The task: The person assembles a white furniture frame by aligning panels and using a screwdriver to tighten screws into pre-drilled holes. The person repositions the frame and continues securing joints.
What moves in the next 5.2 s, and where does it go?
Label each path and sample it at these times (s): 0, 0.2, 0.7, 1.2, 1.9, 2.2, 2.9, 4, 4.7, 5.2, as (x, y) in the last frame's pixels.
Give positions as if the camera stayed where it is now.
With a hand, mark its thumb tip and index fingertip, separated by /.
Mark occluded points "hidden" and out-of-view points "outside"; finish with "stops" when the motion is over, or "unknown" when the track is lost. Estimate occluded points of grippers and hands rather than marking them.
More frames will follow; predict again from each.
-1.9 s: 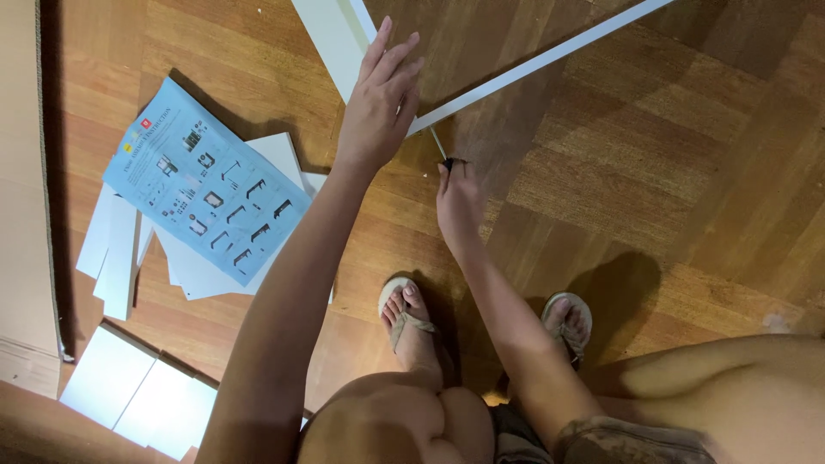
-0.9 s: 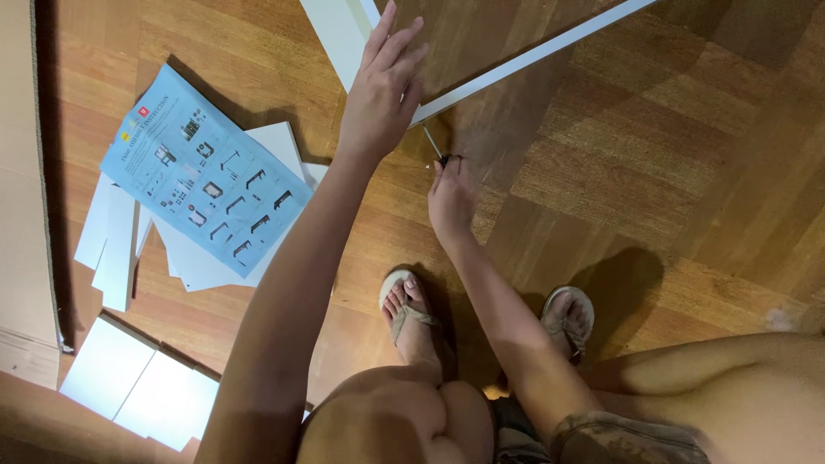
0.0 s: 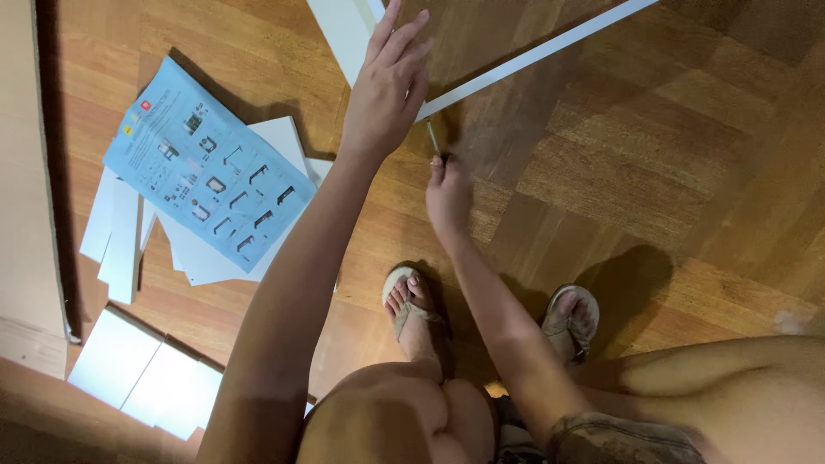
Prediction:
left hand: (421, 69)/(430, 47) (415, 70)/(426, 46) (413, 73)/(422, 53) (410, 77)/(420, 53) (413, 78)/(422, 57) (410, 82)/(424, 57) (414, 83)/(425, 59) (413, 79)/(423, 56) stops

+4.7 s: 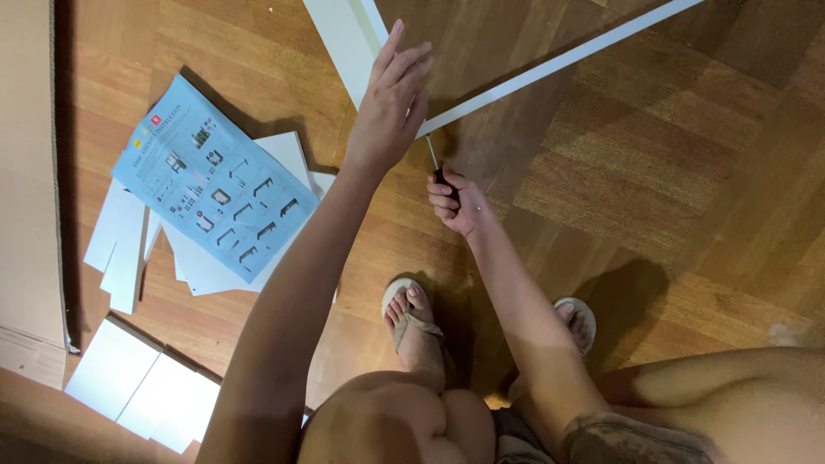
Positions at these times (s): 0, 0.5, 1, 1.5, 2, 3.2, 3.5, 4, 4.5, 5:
right hand: (444, 170)/(435, 180) (446, 174)/(446, 172) (438, 169)/(429, 174) (448, 163)/(444, 177) (431, 178)/(439, 179) (433, 164)/(442, 185) (437, 161)/(437, 182) (440, 163)/(436, 186) (445, 165)/(453, 171) (442, 160)/(446, 180)

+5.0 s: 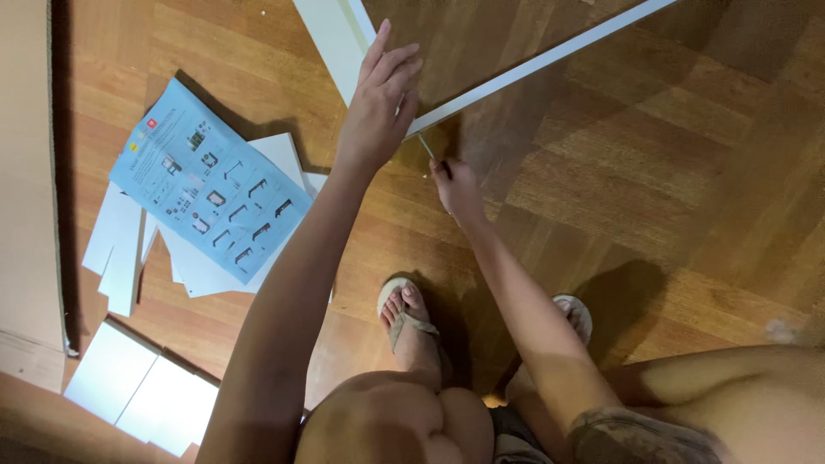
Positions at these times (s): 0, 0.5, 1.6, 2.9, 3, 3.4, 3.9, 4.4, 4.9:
black-handled screwdriver: (434, 160) (501, 150) (497, 34) hidden hidden hidden hidden hidden outside
white furniture frame: (411, 122) (418, 139) hidden hidden hidden hidden hidden hidden hidden
left hand: (409, 88)/(420, 63) (416, 104)/(390, 44) (456, 101)/(414, 81) outside outside (25, 347)/outside (152, 351)/(147, 336) (148, 414)/(158, 388) (312, 403)/(314, 393)
right hand: (434, 162)/(437, 182) (477, 154)/(503, 156) (482, 49)/(510, 58) unknown

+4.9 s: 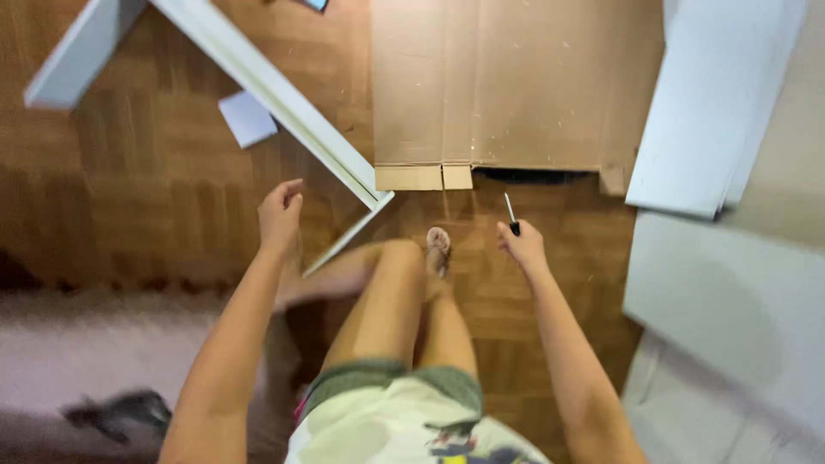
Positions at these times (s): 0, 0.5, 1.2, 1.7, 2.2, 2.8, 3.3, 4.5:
black-handled screwdriver: (513, 223) (388, 144) (332, 110) (303, 90) (324, 79) (350, 86) (346, 72) (373, 138)
white furniture frame: (271, 90) (271, 90) (271, 90) (271, 90) (271, 90) (271, 90) (271, 90) (338, 116)
small metal screw: hidden hidden (298, 104) hidden hidden (343, 89) (337, 76) (365, 130)
left hand: (298, 195)/(298, 181) (299, 204)/(294, 196) (325, 140)/(322, 134) (315, 106)/(308, 99) (312, 106)/(306, 98) (316, 121)/(313, 113) (288, 131)/(286, 128) (351, 132)/(343, 114)
right hand: (499, 225)/(502, 234) (381, 149)/(391, 153) (332, 111)/(328, 105) (301, 90)/(300, 87) (321, 81)/(324, 78) (343, 89)/(347, 92) (340, 78)/(341, 76) (366, 133)/(367, 130)

